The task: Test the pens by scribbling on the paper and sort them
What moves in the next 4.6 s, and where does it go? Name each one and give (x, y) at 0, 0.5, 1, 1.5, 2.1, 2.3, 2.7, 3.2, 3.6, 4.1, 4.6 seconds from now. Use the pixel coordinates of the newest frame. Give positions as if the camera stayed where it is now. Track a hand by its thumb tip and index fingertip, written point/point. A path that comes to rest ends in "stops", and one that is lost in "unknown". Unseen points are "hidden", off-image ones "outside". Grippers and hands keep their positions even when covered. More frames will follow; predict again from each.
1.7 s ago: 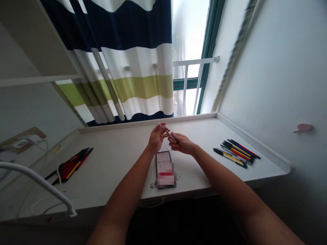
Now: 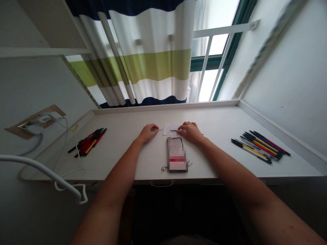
white pen with black grip: (188, 131) (198, 133) (198, 133) hidden hidden hidden hidden hidden hidden hidden hidden
black pen grip section: hidden (177, 128) (177, 128) (179, 128) (184, 127) (183, 127) (183, 126) (182, 127) (180, 127) stops
left hand: (158, 131)/(158, 129) (162, 130)/(163, 126) (161, 129)/(162, 126) (172, 129)/(174, 129) (174, 126)/(175, 127) (173, 126)/(174, 127) (173, 126)/(174, 127) (174, 127)/(175, 128) (166, 140)/(165, 135) (161, 131)/(160, 131) (166, 130)/(166, 129)
right hand: (177, 129)/(178, 129) (200, 119)/(199, 119) (199, 119)/(198, 120) (183, 128)/(182, 130) (190, 127)/(189, 129) (189, 126)/(187, 129) (188, 126)/(187, 128) (187, 126)/(185, 129) (187, 126)/(183, 128) stops

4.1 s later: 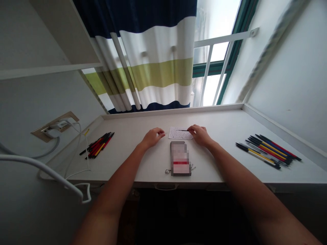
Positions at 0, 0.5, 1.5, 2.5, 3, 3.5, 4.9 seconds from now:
white pen with black grip: hidden hidden hidden (188, 134) (189, 134) (180, 136) (179, 134)
black pen grip section: (183, 130) (182, 132) (175, 132) (176, 134) (175, 134) (174, 136) (171, 134)
left hand: (165, 135)/(164, 135) (170, 134)/(169, 133) (172, 134)/(172, 133) (173, 135)/(174, 135) (172, 135)/(173, 135) (175, 137)/(177, 137) (171, 135)/(172, 135)
right hand: (190, 130)/(186, 132) (188, 131)/(185, 132) (193, 135)/(193, 132) (185, 134)/(185, 134) (186, 134)/(186, 135) (179, 135)/(179, 137) (181, 133)/(183, 137)

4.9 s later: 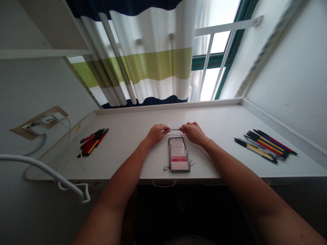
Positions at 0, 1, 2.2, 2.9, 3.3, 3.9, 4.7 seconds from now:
white pen with black grip: (177, 129) (177, 130) (183, 111) (202, 112) (201, 112) (189, 119) (186, 118)
right hand: (180, 128)/(181, 133) (179, 130)/(180, 131) (191, 101)/(183, 109) (212, 97)/(201, 111) (208, 97)/(200, 111) (182, 118)/(183, 121) (178, 119)/(182, 113)

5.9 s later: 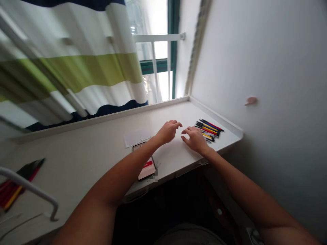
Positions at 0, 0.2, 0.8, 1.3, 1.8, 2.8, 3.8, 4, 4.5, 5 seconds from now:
red pen with black grip: hidden hidden (25, 184) (62, 154) (141, 125) (137, 125) (144, 126) (150, 127) (147, 132) (151, 131)
black pen grip section: hidden hidden hidden hidden hidden hidden (133, 126) (130, 135) (128, 137) (126, 129)
yellow pen with black grip: (2, 200) (2, 200) (0, 200) (25, 192) stops
left hand: (174, 130)/(181, 129) (119, 142)/(127, 133) outside/(16, 199) (49, 172)/(58, 165) (130, 118)/(136, 118) (131, 122)/(136, 125) (132, 124)/(133, 126) (131, 134)/(130, 133) (135, 137)/(135, 138) (119, 135)/(116, 132)
right hand: (182, 136)/(181, 136) (137, 142)/(137, 143) (17, 195)/(29, 189) (70, 161)/(65, 160) (139, 122)/(139, 131) (136, 130)/(140, 132) (143, 126)/(143, 129) (146, 127)/(146, 129) (141, 135)/(141, 135) (153, 124)/(152, 122)

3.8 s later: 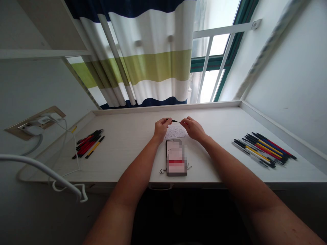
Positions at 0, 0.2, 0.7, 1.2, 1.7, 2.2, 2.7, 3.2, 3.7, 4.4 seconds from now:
red pen with black grip: (181, 122) (185, 125) (181, 129) (185, 129) (184, 128) stops
black pen grip section: (174, 120) (168, 128) (166, 129) (165, 121) stops
left hand: (171, 118)/(171, 120) (167, 127)/(167, 126) (169, 131)/(169, 132) (155, 125)/(153, 122) (167, 131)/(167, 132) (168, 131)/(168, 132) (168, 131)/(168, 131) (169, 131)/(169, 131) (172, 130)/(173, 130) (168, 120)/(170, 119)
right hand: (181, 123)/(179, 125) (183, 125)/(181, 126) (176, 130)/(175, 131) (190, 123)/(188, 121) (179, 128)/(177, 129) (177, 129)/(176, 131) (177, 129)/(176, 131) (176, 129)/(175, 131) (176, 128)/(175, 128) (182, 128)/(180, 129)

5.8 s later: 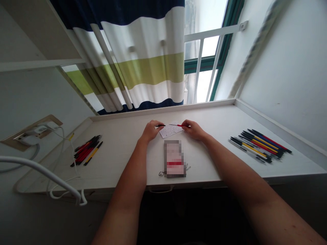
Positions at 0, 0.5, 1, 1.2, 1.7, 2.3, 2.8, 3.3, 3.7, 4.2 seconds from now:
red pen with black grip: (182, 125) (179, 127) (178, 126) (178, 126) (175, 129) (174, 130) (176, 131) (176, 129) stops
black pen grip section: (160, 126) (162, 126) (162, 126) (163, 126) (167, 129) (168, 130) (169, 129) (168, 129) (170, 129) (171, 128)
left hand: (163, 127)/(165, 125) (166, 127)/(167, 125) (165, 128)/(166, 126) (166, 128)/(167, 126) (172, 130)/(174, 129) (173, 131)/(175, 130) (173, 132)/(175, 130) (174, 131)/(175, 129) (175, 130)/(176, 128) (176, 129)/(177, 128)
right hand: (182, 127)/(181, 128) (181, 129)/(180, 129) (181, 128)/(180, 129) (180, 129)/(179, 129) (178, 127)/(177, 132) (175, 129)/(176, 131) (175, 129)/(178, 132) (177, 129)/(179, 132) stops

